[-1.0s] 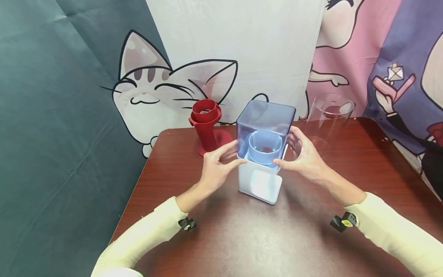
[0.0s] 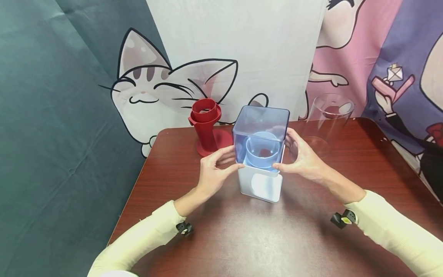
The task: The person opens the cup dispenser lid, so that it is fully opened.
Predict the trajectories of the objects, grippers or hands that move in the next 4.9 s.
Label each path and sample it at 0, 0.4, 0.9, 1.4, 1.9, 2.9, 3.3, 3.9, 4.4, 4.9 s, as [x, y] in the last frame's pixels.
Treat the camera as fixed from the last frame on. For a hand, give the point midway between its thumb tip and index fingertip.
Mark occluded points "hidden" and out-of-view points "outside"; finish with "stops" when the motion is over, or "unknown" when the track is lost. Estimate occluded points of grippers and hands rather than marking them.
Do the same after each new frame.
left hand: [240, 158] [239, 158] [239, 152] [245, 146] [252, 151] [255, 154] stops
right hand: [273, 148] [273, 148] [278, 134] [282, 119] [280, 115] [270, 124] stops

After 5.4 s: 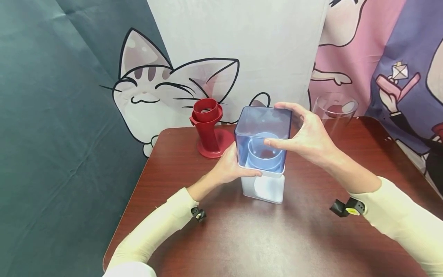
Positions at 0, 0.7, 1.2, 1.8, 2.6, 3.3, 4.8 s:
white cup dispenser base: [263, 170] [263, 170] [263, 170] [264, 171] [264, 170] [263, 170] [247, 176]
translucent blue square dispenser lid: [262, 139] [262, 140] [263, 138] [266, 137] [276, 129] [281, 126] [282, 116]
left hand: [257, 156] [257, 157] [257, 157] [257, 157] [258, 154] [256, 153] [238, 160]
right hand: [269, 125] [270, 127] [271, 121] [273, 122] [286, 112] [292, 108] [294, 99]

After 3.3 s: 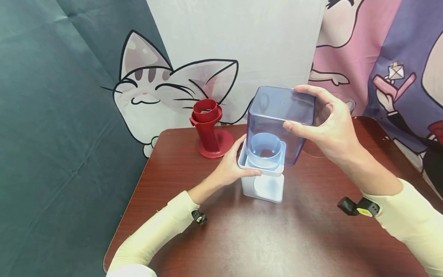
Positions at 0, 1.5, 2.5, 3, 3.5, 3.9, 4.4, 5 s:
white cup dispenser base: [262, 169] [246, 175] [224, 171] [204, 163] [189, 161] [181, 161] [175, 161] [173, 159]
translucent blue square dispenser lid: [280, 125] [280, 116] [275, 117] [270, 119] [270, 121] [268, 124] [264, 129] [263, 134]
left hand: [255, 153] [237, 160] [213, 157] [192, 152] [175, 151] [167, 151] [161, 150] [159, 149]
right hand: [290, 107] [292, 99] [283, 102] [277, 105] [276, 110] [272, 114] [267, 119] [265, 123]

